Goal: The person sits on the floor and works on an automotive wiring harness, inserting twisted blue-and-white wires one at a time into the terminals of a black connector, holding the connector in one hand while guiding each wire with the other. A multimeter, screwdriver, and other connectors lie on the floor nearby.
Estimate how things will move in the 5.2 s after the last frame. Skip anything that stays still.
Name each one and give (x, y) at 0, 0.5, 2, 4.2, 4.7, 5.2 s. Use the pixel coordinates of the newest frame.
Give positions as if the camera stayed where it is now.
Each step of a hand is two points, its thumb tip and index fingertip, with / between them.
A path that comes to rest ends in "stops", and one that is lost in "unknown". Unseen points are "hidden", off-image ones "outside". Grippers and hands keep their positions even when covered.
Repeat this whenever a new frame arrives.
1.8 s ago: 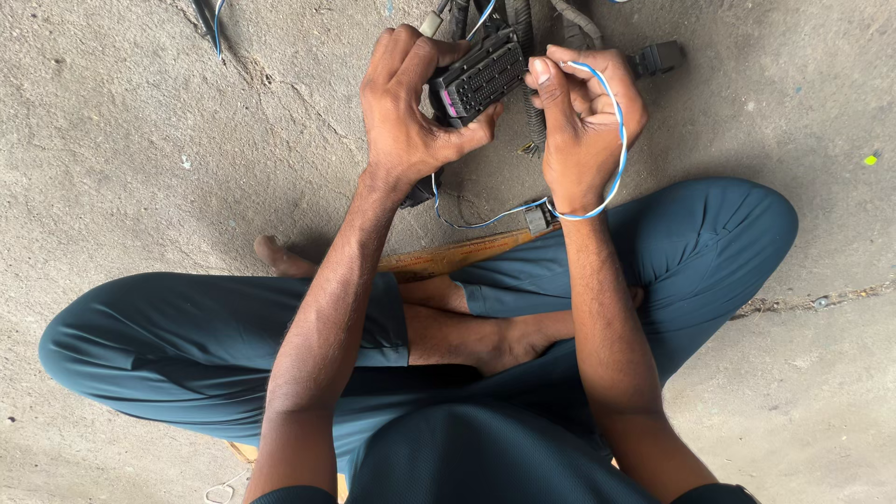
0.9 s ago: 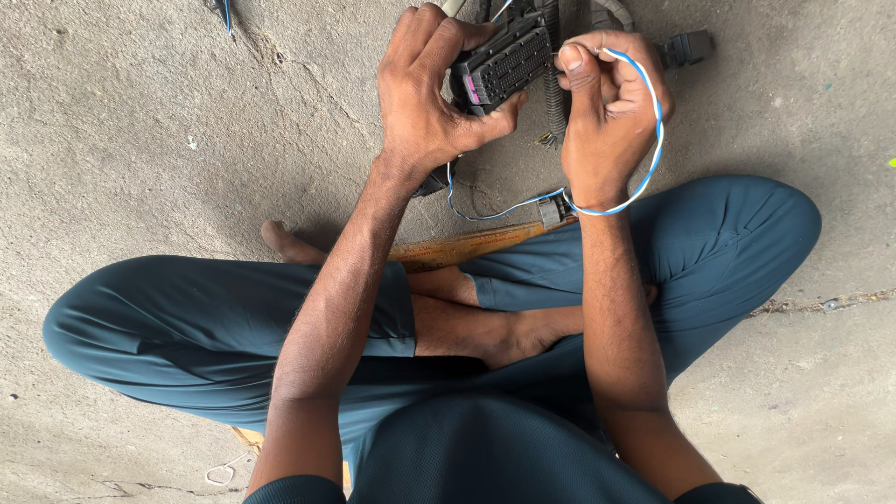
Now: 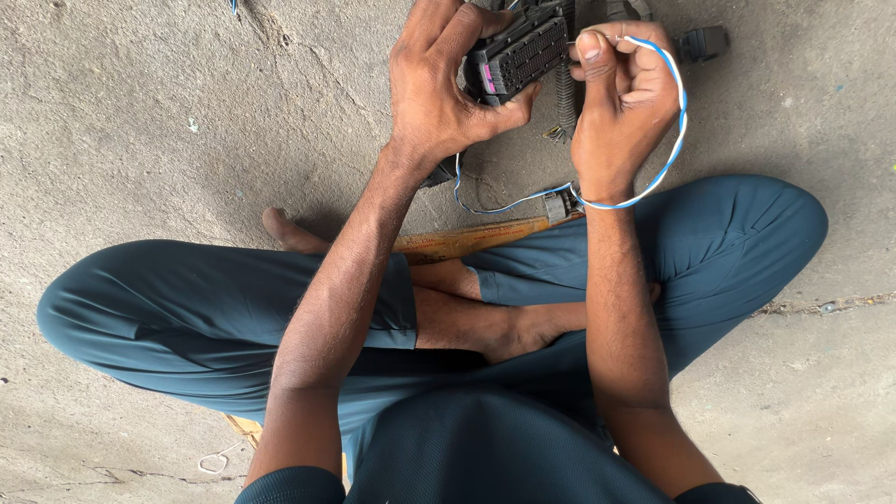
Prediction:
twisted blue-and-white wire: (676, 151) (653, 151) (674, 158) (666, 166) (667, 160) (671, 161)

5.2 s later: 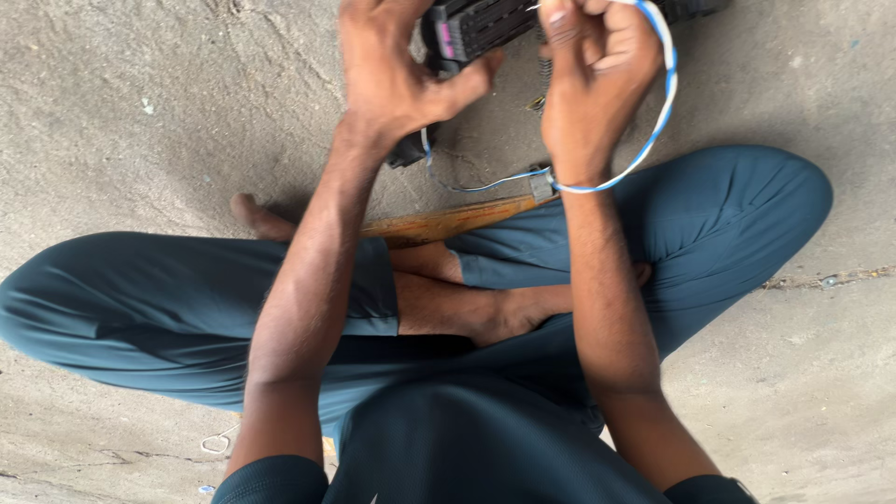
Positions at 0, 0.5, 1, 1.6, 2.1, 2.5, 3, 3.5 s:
black multi-pin harness connector: (484, 22) (483, 7) (444, 4) outside outside outside stops
twisted blue-and-white wire: (657, 134) (589, 144) (565, 160) (490, 153) (503, 141) (519, 142) (526, 142) (504, 147)
left hand: (488, 60)/outside (471, 47)/outside (451, 40)/outside (417, 19)/outside (424, 23)/outside (436, 33)/outside (434, 31)/outside (428, 33)/outside
right hand: (556, 4)/(564, 7) outside/(542, 1) (477, 12)/(495, 1) outside outside outside outside outside

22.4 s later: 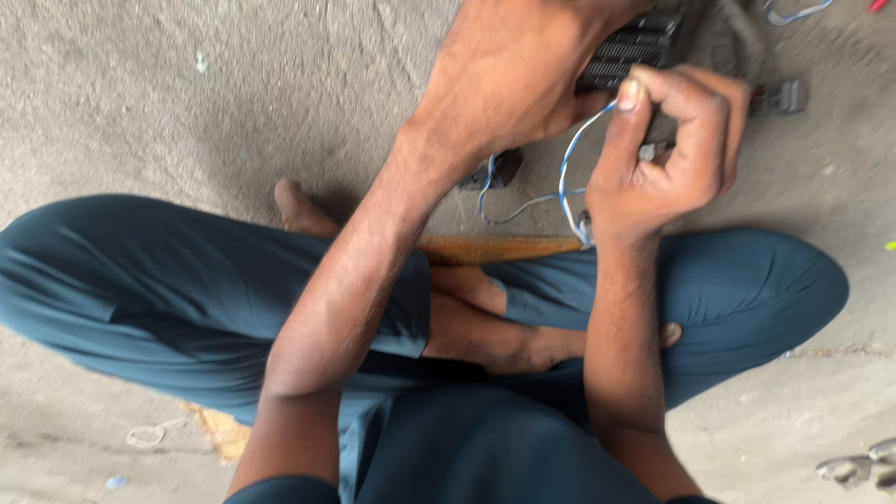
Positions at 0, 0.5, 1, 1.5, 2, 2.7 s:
black multi-pin harness connector: hidden (627, 58) (626, 59) (625, 63) (641, 62) (663, 77)
twisted blue-and-white wire: (563, 182) (569, 177) (572, 179) (580, 193) (594, 188) (621, 217)
right hand: (637, 79)/(645, 77) (642, 77)/(655, 73) (641, 78)/(650, 77) (647, 94)/(659, 90) (661, 85)/(679, 77) (691, 108)/(717, 101)

